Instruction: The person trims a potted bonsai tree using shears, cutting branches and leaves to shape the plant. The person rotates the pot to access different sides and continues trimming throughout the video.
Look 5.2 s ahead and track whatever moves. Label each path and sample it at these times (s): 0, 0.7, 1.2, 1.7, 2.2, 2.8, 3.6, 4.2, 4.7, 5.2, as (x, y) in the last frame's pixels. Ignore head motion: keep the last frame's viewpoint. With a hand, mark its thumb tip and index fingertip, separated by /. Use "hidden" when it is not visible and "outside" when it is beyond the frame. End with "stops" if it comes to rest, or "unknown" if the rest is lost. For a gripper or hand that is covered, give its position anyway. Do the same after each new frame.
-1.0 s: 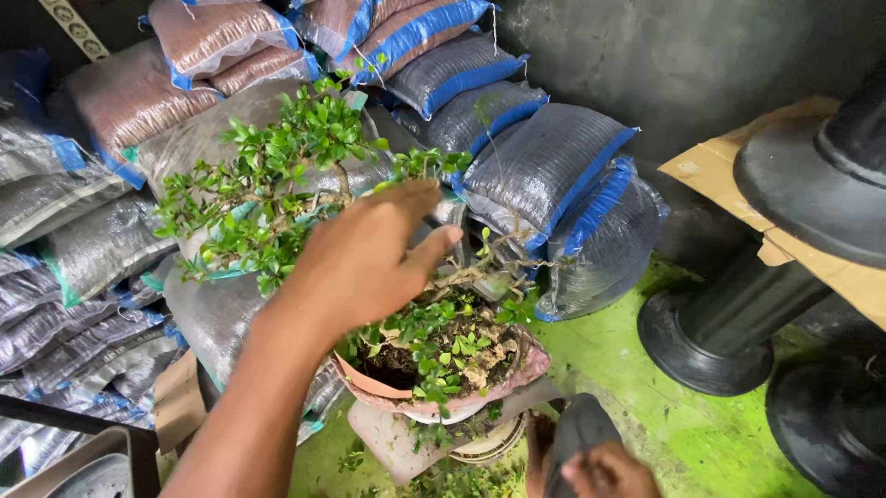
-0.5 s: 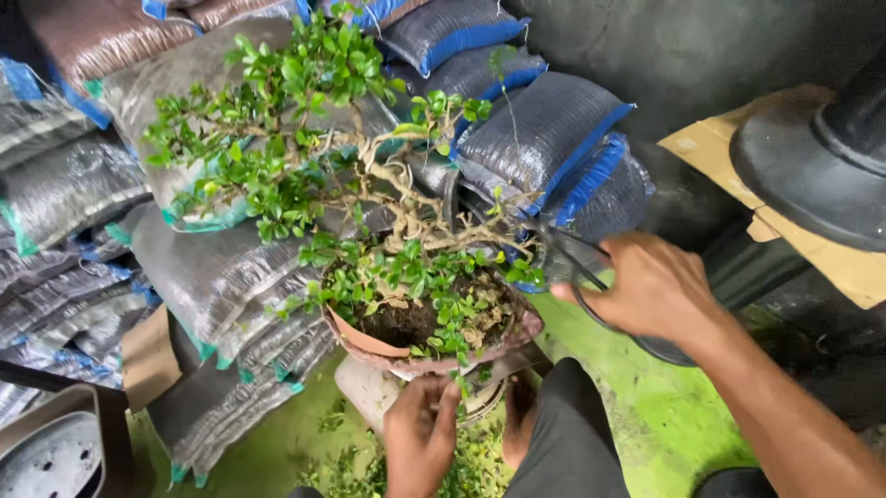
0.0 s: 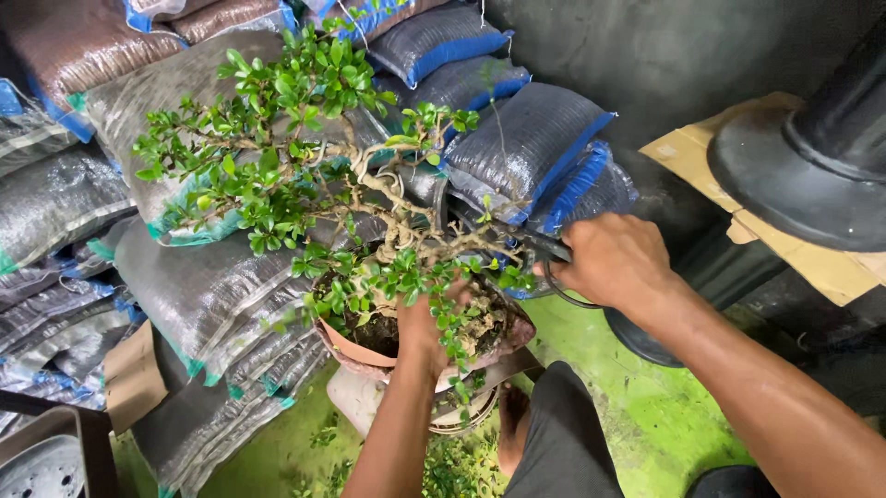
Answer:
black bonsai shears: (543, 248) (605, 240) (604, 330) (577, 303) (610, 318) (537, 443) (530, 459) (525, 456) (527, 456) (483, 381)
left hand: (435, 295)/(434, 282) (439, 268)/(448, 256) (516, 278)/(519, 276) (518, 286)/(515, 304) (470, 341)/(455, 385) (406, 455)/(373, 422) (407, 379)/(388, 335) (412, 378)/(393, 342) (421, 377)/(410, 343) (414, 388)/(410, 344)
right hand: (551, 271)/(574, 255) (582, 263)/(614, 274) (581, 352)/(626, 366) (563, 335)/(624, 334) (588, 337)/(648, 352) (526, 456)/(552, 464) (530, 482)/(553, 464) (526, 477)/(548, 460) (525, 476)/(549, 465) (469, 383)/(477, 423)

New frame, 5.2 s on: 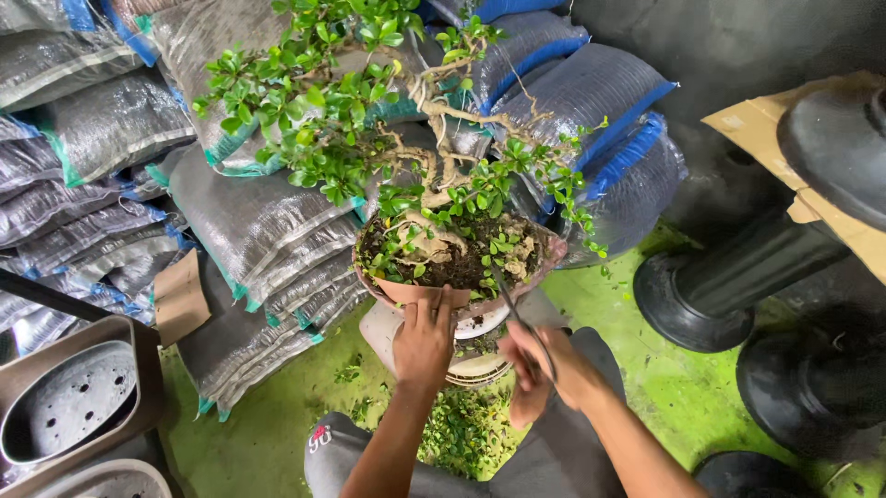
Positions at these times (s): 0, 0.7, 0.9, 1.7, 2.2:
black bonsai shears: (519, 325) (496, 265) (494, 263) (497, 262) (501, 257)
right hand: (506, 325)/(508, 364) (465, 235)/(469, 272) (463, 233)/(469, 271) (463, 229)/(470, 270) (466, 226)/(467, 269)

